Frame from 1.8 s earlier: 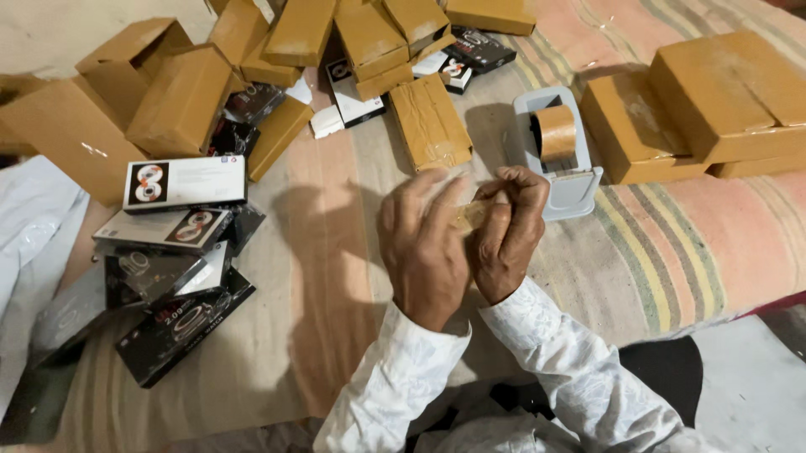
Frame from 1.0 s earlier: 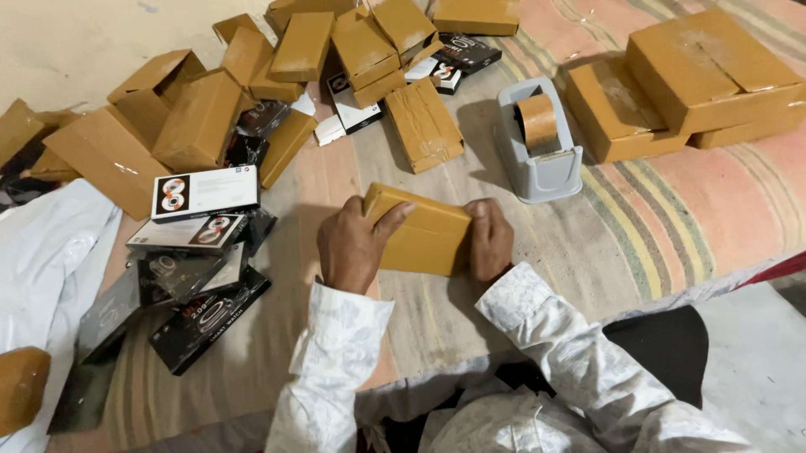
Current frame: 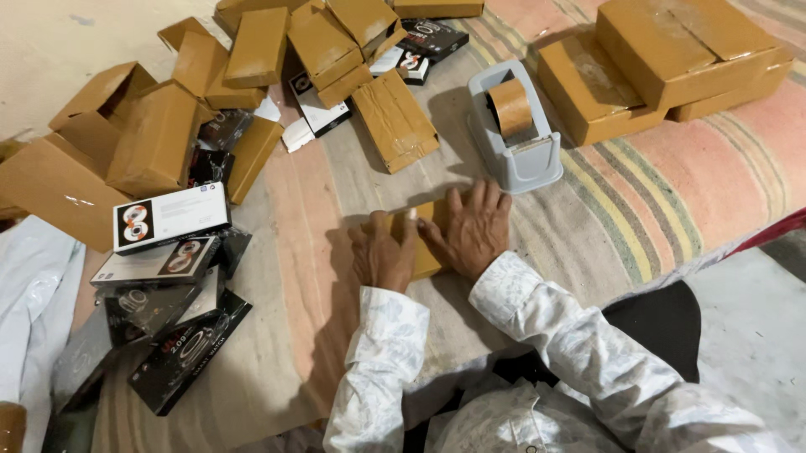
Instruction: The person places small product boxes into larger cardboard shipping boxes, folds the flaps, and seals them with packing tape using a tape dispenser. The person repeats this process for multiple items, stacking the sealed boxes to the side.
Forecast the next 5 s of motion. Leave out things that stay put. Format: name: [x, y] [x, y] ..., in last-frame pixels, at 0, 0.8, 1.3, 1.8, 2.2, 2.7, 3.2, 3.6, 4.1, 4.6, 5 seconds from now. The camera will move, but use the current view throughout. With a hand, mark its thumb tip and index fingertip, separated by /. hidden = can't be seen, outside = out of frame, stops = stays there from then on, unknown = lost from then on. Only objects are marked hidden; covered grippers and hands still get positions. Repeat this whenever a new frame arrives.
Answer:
flat brown cardboard shipping box: [422, 239] [431, 241] [430, 241] [428, 241] [427, 242] [429, 240] [422, 240] [420, 241] [443, 241] [592, 93] [599, 68]
left hand: [412, 216]/[386, 217] [417, 216]/[410, 218] [414, 214]/[408, 216] [411, 223]/[409, 215] [410, 222]/[409, 216] [408, 213]/[401, 220] [414, 257]/[396, 223] [396, 269]/[388, 237] [363, 256]/[356, 234] [377, 259]/[372, 250] [375, 258]/[370, 253]
right hand: [426, 218]/[456, 191] [422, 215]/[440, 206] [422, 211]/[436, 205] [415, 216]/[426, 207] [417, 219]/[428, 207] [417, 211]/[442, 205] [418, 270]/[424, 206] [458, 274]/[424, 209] [483, 293]/[478, 210] [577, 136]/[629, 103] [594, 98]/[664, 62]

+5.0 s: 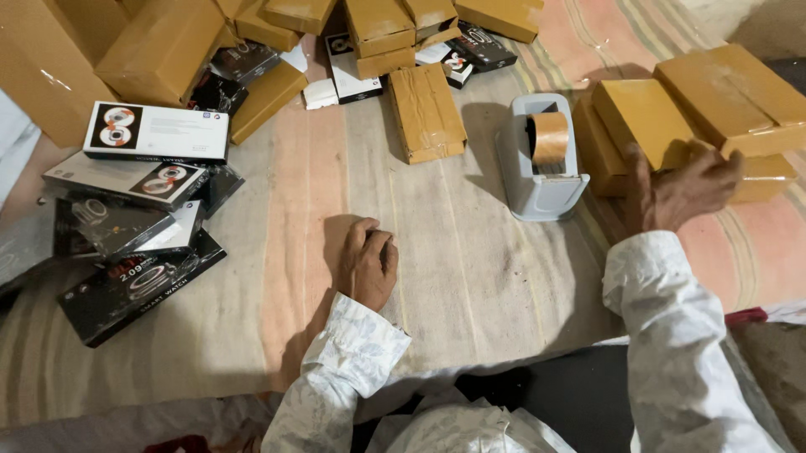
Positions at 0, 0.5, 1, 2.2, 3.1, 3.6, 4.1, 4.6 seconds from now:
flat brown cardboard shipping box: [379, 19] [379, 19] [379, 19] [388, 7] [362, 40] [331, 161] [395, 247] [422, 268]
brown cardboard box with long open flaps: [384, 59] [384, 59] [384, 59] [384, 59] [384, 45] [349, 121] stops
left hand: [392, 246]/[388, 240] [395, 249]/[392, 241] [380, 206]/[376, 198] [363, 37]/[369, 55] [356, 87]/[355, 75] [306, 211]/[305, 215] [349, 293]/[347, 267] [349, 305]/[356, 271]
right hand: [637, 154]/[710, 141] [427, 263]/[433, 238] [421, 257]/[429, 243] [414, 196]/[420, 197] [410, 195]/[422, 202] [423, 188]/[428, 196] [443, 224]/[440, 212] [502, 217]/[484, 212]

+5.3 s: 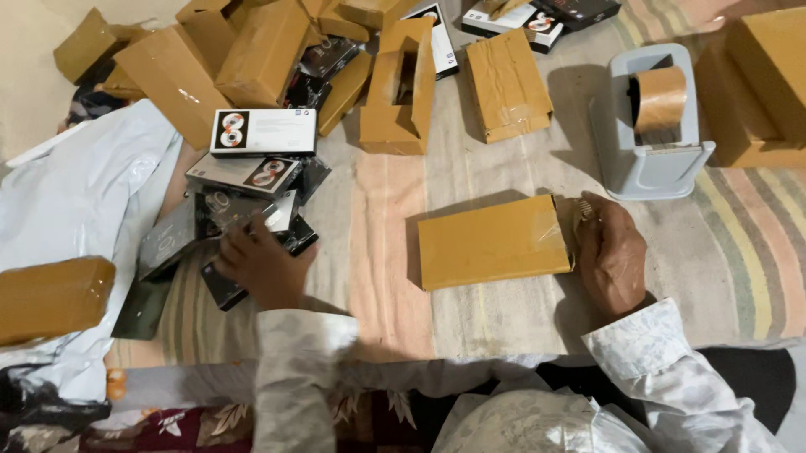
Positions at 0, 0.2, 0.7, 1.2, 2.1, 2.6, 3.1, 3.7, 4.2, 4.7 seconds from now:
flat brown cardboard shipping box: [494, 242] [489, 241] [491, 241] [478, 238] [496, 234] [509, 241] [506, 249] [530, 223] [531, 236] [542, 237]
black Ultra smart watch box: [258, 262] [255, 249] [334, 256] [562, 255] [712, 230] [701, 211] [780, 227] [623, 287] [727, 250] [717, 217]
left hand: [314, 248]/[253, 217] [290, 265]/[230, 209] [375, 284]/[316, 224] [575, 315]/[585, 215] [544, 163]/[551, 144] [525, 144]/[521, 140] [513, 202]/[526, 185] [573, 212]/[589, 192] [542, 164]/[567, 149] [552, 158]/[572, 166]
right hand: [590, 219]/[587, 196] [581, 227]/[571, 207] [572, 225]/[568, 202] [581, 284]/[576, 254] [706, 268]/[704, 221] [704, 264]/[690, 200] [753, 287]/[719, 205] [643, 298]/[634, 243] [693, 294]/[662, 252] [713, 276]/[713, 260]

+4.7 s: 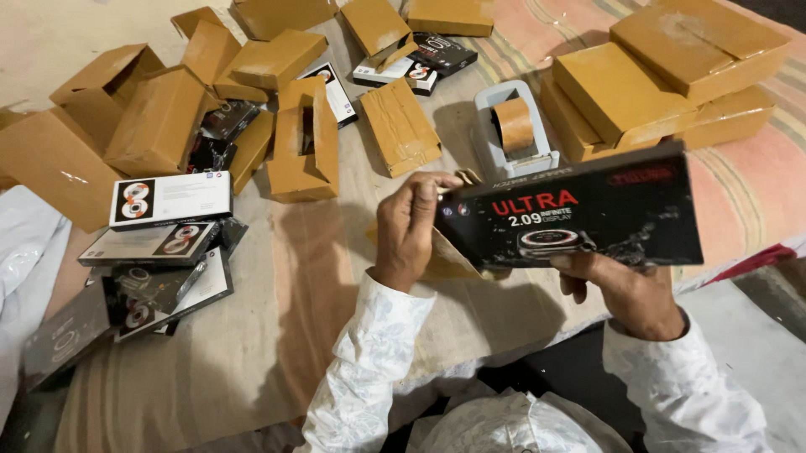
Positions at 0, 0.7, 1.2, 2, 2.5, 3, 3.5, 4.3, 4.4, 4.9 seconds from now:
flat brown cardboard shipping box: [441, 249] [431, 230] [431, 237] [433, 240] [429, 232] [434, 210] [417, 236] stops
black Ultra smart watch box: [567, 211] [423, 226] [426, 216] hidden hidden hidden hidden hidden hidden hidden
left hand: [431, 182]/[452, 186] [409, 189]/[403, 183] [391, 205]/[403, 191] [408, 199]/[415, 196] [466, 243]/[415, 207] [463, 236]/[458, 165] [509, 215]/[472, 187] [510, 184]/[471, 189] [512, 188]/[467, 191] [498, 195]/[472, 191]
right hand: [568, 255]/[566, 244] [443, 259]/[442, 221] [453, 238]/[460, 216] [466, 219]/[457, 205] [477, 255]/[448, 219] [504, 256]/[498, 211] [554, 141]/[567, 126] [528, 136]/[547, 116] [533, 150]/[553, 131] [538, 179]/[543, 177]

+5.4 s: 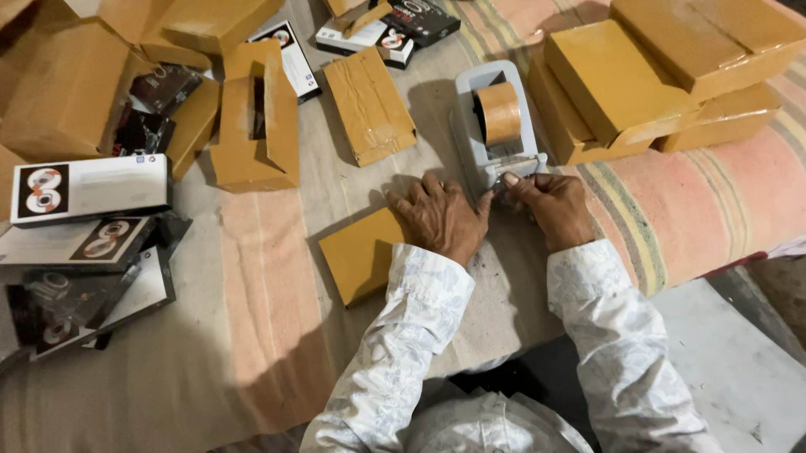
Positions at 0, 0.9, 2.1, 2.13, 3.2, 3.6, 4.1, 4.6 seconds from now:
flat brown cardboard shipping box: [384, 245] [375, 265] [380, 265] [381, 265] [403, 288] [397, 307] [418, 297] [404, 301]
left hand: [488, 193]/[446, 194] [467, 276]/[399, 211] [441, 278]/[380, 198] [443, 277]/[376, 200] [387, 269]/[357, 260] [360, 293]/[342, 282] [451, 297]/[415, 263] [460, 322]/[377, 287]
right hand: [510, 179]/[509, 193] [496, 269]/[501, 206] [445, 281]/[490, 215] [443, 280]/[487, 211] [405, 256]/[420, 231] [437, 251]/[442, 214] [503, 247]/[439, 219] [473, 278]/[427, 280]

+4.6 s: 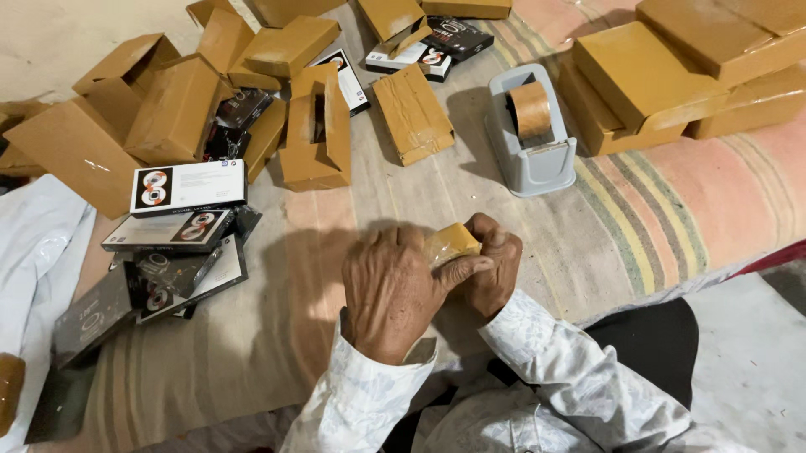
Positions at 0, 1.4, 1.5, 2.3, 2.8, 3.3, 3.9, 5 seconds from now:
flat brown cardboard shipping box: [443, 255] [423, 264] [422, 264] [430, 250] stops
left hand: [491, 266]/[420, 243] [355, 254]/[377, 252] [355, 253]/[377, 252] [356, 238]/[377, 262] stops
right hand: [502, 229]/[464, 246] [470, 233]/[475, 235] [470, 232]/[477, 235] [480, 223]/[491, 218] [483, 223]/[491, 223] stops

